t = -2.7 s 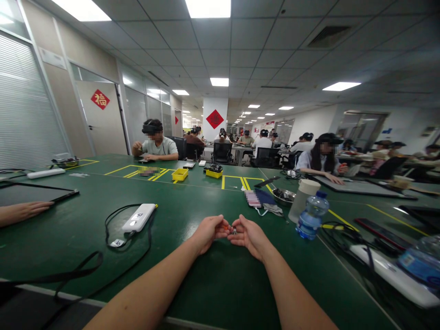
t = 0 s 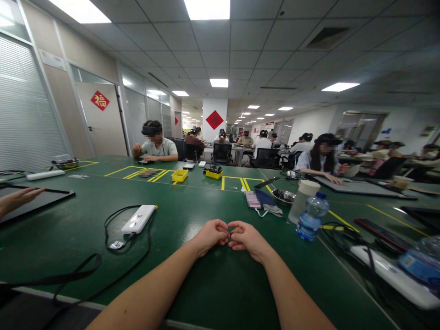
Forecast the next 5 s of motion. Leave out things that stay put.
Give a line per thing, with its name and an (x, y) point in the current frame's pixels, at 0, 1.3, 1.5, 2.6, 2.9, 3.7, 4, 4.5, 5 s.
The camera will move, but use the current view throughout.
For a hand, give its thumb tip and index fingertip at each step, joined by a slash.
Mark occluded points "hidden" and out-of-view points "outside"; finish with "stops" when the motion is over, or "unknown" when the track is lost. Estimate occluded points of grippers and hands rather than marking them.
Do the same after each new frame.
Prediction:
small silver metal piece: (230, 235) (233, 232) (234, 231) hidden hidden (231, 225) (232, 226) hidden hidden
left hand: (228, 237)/(228, 230) (228, 227)/(228, 226) (223, 218)/(228, 224) (227, 228)/(233, 226) (226, 230)/(230, 227) (228, 228)/(226, 221) (229, 229)/(228, 223) (229, 229)/(229, 225) (227, 226)/(228, 225)
right hand: (232, 238)/(229, 227) (236, 222)/(233, 223) (242, 216)/(232, 226) (233, 230)/(230, 222) stops

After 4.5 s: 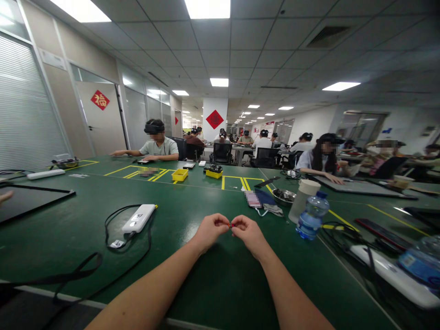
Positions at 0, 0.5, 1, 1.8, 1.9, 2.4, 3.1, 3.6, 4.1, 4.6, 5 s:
small silver metal piece: hidden hidden hidden hidden (226, 230) hidden hidden hidden hidden hidden (238, 241)
small orange plastic piece: (230, 225) (229, 224) (228, 226) (230, 234) (231, 233) hidden hidden hidden hidden hidden hidden
left hand: (229, 228)/(229, 225) (228, 226)/(228, 224) (227, 227)/(229, 226) (232, 239)/(237, 228) (231, 236)/(236, 228) (219, 219)/(220, 214) (232, 235)/(232, 231) (189, 215)/(189, 216) (190, 209)/(185, 206) (238, 242)/(242, 231) (229, 241)/(239, 229)
right hand: (233, 229)/(233, 225) (233, 227)/(232, 224) (232, 229)/(230, 226) (234, 228)/(234, 223) (237, 222)/(235, 220) (245, 215)/(237, 218) (244, 217)/(234, 220) (240, 219)/(232, 225) (242, 218)/(233, 224) (245, 222)/(243, 226) (242, 234)/(238, 234)

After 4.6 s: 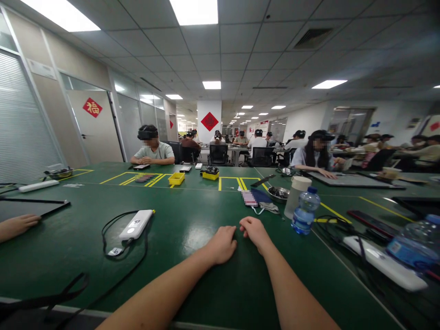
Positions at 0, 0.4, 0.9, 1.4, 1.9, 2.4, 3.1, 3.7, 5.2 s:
small silver metal piece: hidden (236, 240) (232, 235) (228, 229) stops
left hand: (235, 241)/(239, 230) (227, 240)/(236, 228) (223, 236)/(225, 237) (225, 232)/(225, 228) (224, 226)/(225, 223) (223, 224)/(225, 225) (224, 226)/(225, 226) (223, 222)/(225, 228) (219, 219)/(224, 225)
right hand: (242, 221)/(240, 225) (239, 233)/(235, 233) (233, 238)/(230, 234) (230, 230)/(227, 225) (230, 227)/(229, 222) (232, 227)/(229, 222) (231, 225)/(230, 223) (233, 228)/(230, 225) (236, 218)/(229, 224)

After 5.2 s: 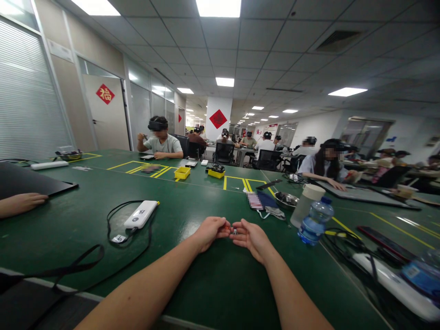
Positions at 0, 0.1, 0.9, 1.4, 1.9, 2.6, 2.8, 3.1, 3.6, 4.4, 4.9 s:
left hand: (225, 218)/(230, 226) (226, 218)/(230, 226) (232, 228)/(232, 230) (228, 222)/(231, 228) (227, 219)/(232, 229) (230, 231)/(231, 229) (230, 233)/(230, 229) (231, 232)/(230, 229) (231, 233)/(232, 230) (231, 228)/(230, 228) (232, 227)/(232, 226)
right hand: (242, 220)/(235, 225) (242, 221)/(234, 225) (237, 231)/(234, 226) (239, 224)/(236, 226) (239, 228)/(236, 226) (237, 231)/(236, 226) (238, 228)/(236, 225) (237, 231)/(235, 226) (236, 232)/(235, 227) (239, 229)/(237, 225) (238, 227)/(238, 223)

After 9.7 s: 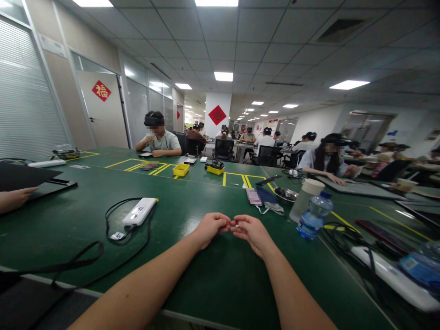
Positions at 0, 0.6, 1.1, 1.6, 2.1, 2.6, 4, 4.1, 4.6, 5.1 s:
right hand: (238, 225)/(236, 219) (237, 225)/(235, 220) (236, 225)/(235, 219) (236, 225)/(235, 220) (234, 228)/(232, 222) stops

